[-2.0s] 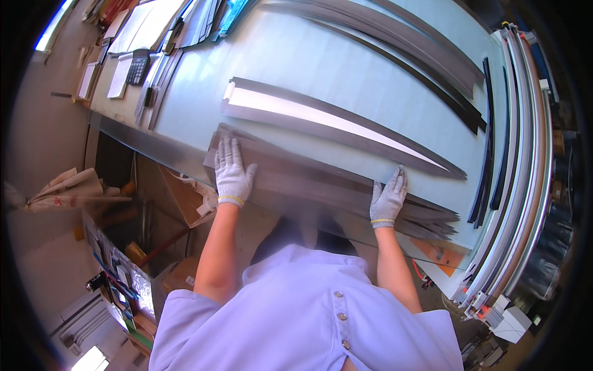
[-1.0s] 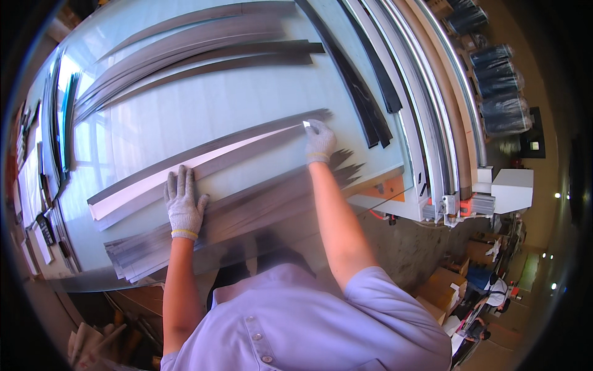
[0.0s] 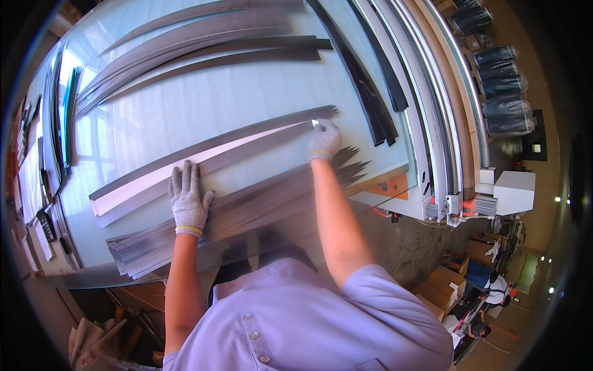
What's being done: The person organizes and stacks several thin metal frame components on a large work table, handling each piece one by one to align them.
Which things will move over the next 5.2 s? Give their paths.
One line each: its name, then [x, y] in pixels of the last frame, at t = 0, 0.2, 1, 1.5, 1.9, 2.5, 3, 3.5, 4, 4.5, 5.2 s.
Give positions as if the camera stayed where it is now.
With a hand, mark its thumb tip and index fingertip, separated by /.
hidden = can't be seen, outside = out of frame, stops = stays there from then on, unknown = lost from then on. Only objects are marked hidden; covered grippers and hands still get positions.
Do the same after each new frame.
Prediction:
small metal blade: [315, 122] [313, 123] [309, 125] [321, 101] [327, 106] [335, 112] [312, 120] [311, 122] [311, 121] [311, 122] hidden
right hand: [318, 126]/[319, 121] [314, 126]/[315, 122] [310, 128]/[312, 123] [306, 115]/[317, 102] [304, 122]/[314, 103] [328, 117]/[335, 102] [313, 122]/[315, 119] [311, 123]/[313, 121] [313, 124]/[313, 121] [313, 124]/[312, 121] [272, 130]/[271, 128]

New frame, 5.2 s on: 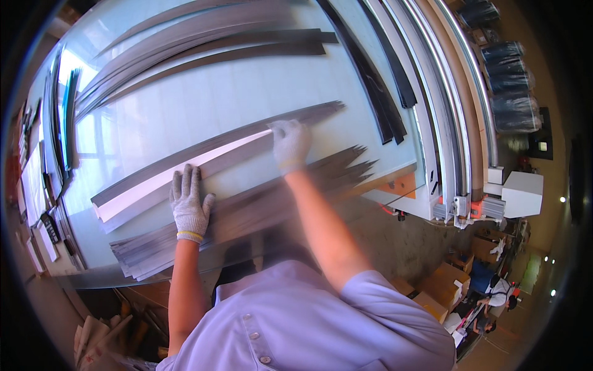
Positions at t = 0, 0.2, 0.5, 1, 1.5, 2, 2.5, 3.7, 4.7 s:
tapered gray metal strip: [216, 161] [216, 161] [216, 161] [208, 166] [181, 173] [163, 185] [171, 179] [202, 208] [238, 201]
white protective film strip: [206, 158] [204, 160] [198, 163] [178, 172] [111, 227] [122, 187] [105, 301] hidden hidden
left hand: [209, 196]/[194, 168] [207, 193]/[193, 169] [253, 152]/[250, 131] [210, 168]/[214, 178] [86, 310]/[86, 307] [133, 194]/[117, 178] [111, 308]/[114, 302] [125, 292]/[127, 296] [227, 189]/[215, 158]
right hand: [276, 128]/[275, 126] [281, 126]/[279, 125] [299, 127]/[300, 124] [298, 128]/[302, 124] [300, 114]/[303, 111] [182, 192]/[166, 171] [179, 189]/[169, 176] [192, 244]/[179, 236] [332, 132]/[334, 129]

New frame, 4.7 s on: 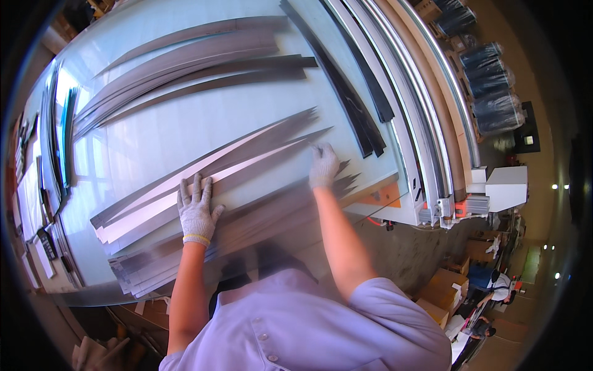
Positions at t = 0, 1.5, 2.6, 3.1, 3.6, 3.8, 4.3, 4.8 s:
tapered gray metal strip: [222, 182] [222, 182] [211, 189] [206, 178] [194, 169] [195, 165] [208, 222] [231, 224]
white protective film strip: [213, 177] [193, 192] [192, 194] [116, 302] [156, 305] [147, 300] [133, 301] hidden
left hand: [221, 208]/[208, 178] [239, 176]/[235, 160] [230, 164]/[235, 169] [95, 359]/[91, 354] [141, 317]/[143, 313] [115, 329]/[115, 325] [126, 312]/[121, 319] [134, 249]/[111, 243]
right hand: [315, 150]/[317, 147] [269, 158]/[269, 154] [272, 160]/[270, 156] [283, 145]/[283, 142] [201, 196]/[189, 178] [204, 191]/[194, 181] [215, 246]/[201, 241] [275, 166]/[276, 156]

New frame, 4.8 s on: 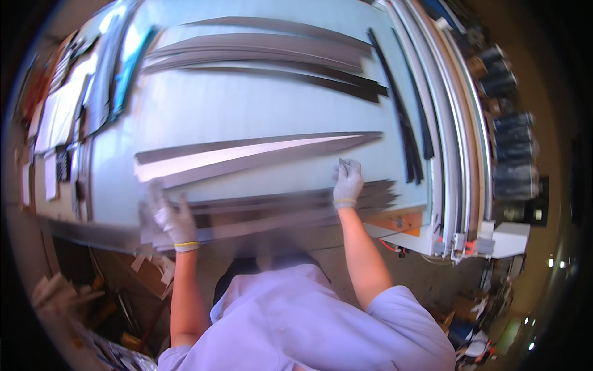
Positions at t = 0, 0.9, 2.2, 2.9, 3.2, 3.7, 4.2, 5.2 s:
tapered gray metal strip: [259, 157] [259, 157] [259, 157] [257, 157] [253, 149] [246, 153] [252, 194] [275, 210]
white protective film strip: [246, 151] [246, 151] [245, 163] [86, 244] [77, 277] [86, 269] [139, 242] hidden
small metal blade: [342, 162] [361, 142] hidden hidden hidden hidden hidden [360, 148]
right hand: [341, 167]/[345, 159] [361, 141]/[363, 141] [341, 145]/[341, 144] [348, 139]/[347, 140] [333, 137]/[335, 125] [254, 170]/[250, 159] [261, 220]/[256, 213] [361, 148]/[363, 147]

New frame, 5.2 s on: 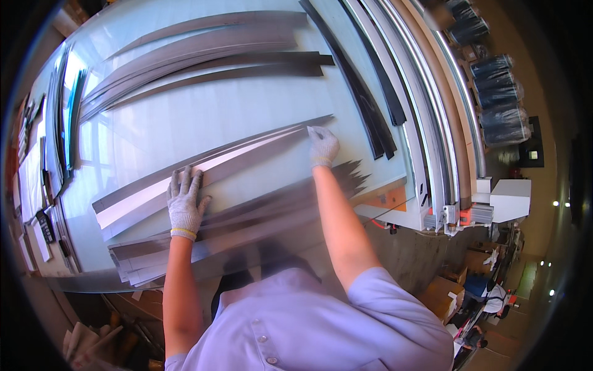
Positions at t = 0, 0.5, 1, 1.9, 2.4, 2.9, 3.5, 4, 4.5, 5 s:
tapered gray metal strip: [218, 169] [218, 169] [218, 169] [219, 169] [222, 168] [212, 176] [213, 174] [193, 166] [192, 163] [214, 210]
white protective film strip: [208, 165] [208, 165] [206, 166] [210, 165] [210, 165] [202, 171] [171, 184] [99, 331] [90, 321] [128, 285]
small metal blade: [310, 131] [307, 131] [312, 130] [322, 127] hidden hidden hidden hidden hidden hidden
left hand: [206, 198]/[199, 171] [205, 198]/[199, 171] [205, 198]/[198, 171] [203, 177]/[195, 168] [203, 176]/[193, 168] [245, 161]/[242, 151] [133, 208]/[135, 199] [110, 352]/[105, 345] [91, 347]/[86, 340] [147, 304]/[137, 308]
right hand: [311, 131]/[314, 129] [307, 131]/[309, 129] [286, 137]/[288, 134] [317, 129]/[320, 122] [308, 127]/[315, 116] [257, 145]/[259, 142] [246, 173]/[249, 138] [242, 174]/[237, 139] [218, 175]/[211, 167] [234, 230]/[225, 225]

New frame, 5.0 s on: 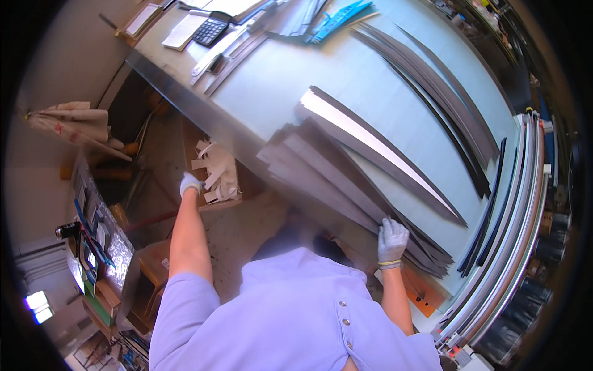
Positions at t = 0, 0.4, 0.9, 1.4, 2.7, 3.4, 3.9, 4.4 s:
tapered gray metal strip: [352, 195] [357, 206] stops
tapered gray metal strip: [382, 158] [382, 158] [382, 158] [382, 158] [382, 158] [381, 179] [378, 160] [380, 159]
white protective film strip: [372, 142] [372, 142] [372, 142] [372, 142] [361, 161] [345, 144] [164, 129] [204, 165]
small metal blade: hidden [423, 224] [452, 220] [451, 219] hidden hidden hidden hidden
left hand: [202, 183]/[186, 175] [221, 145]/[207, 136] [388, 190]/[403, 171] unknown
right hand: [384, 227]/[386, 219] [420, 231]/[429, 219] [450, 222]/[453, 221] [452, 219]/[453, 219] [433, 203]/[435, 202] [431, 210]/[434, 208] [437, 195]/[438, 192] [388, 179]/[393, 168]

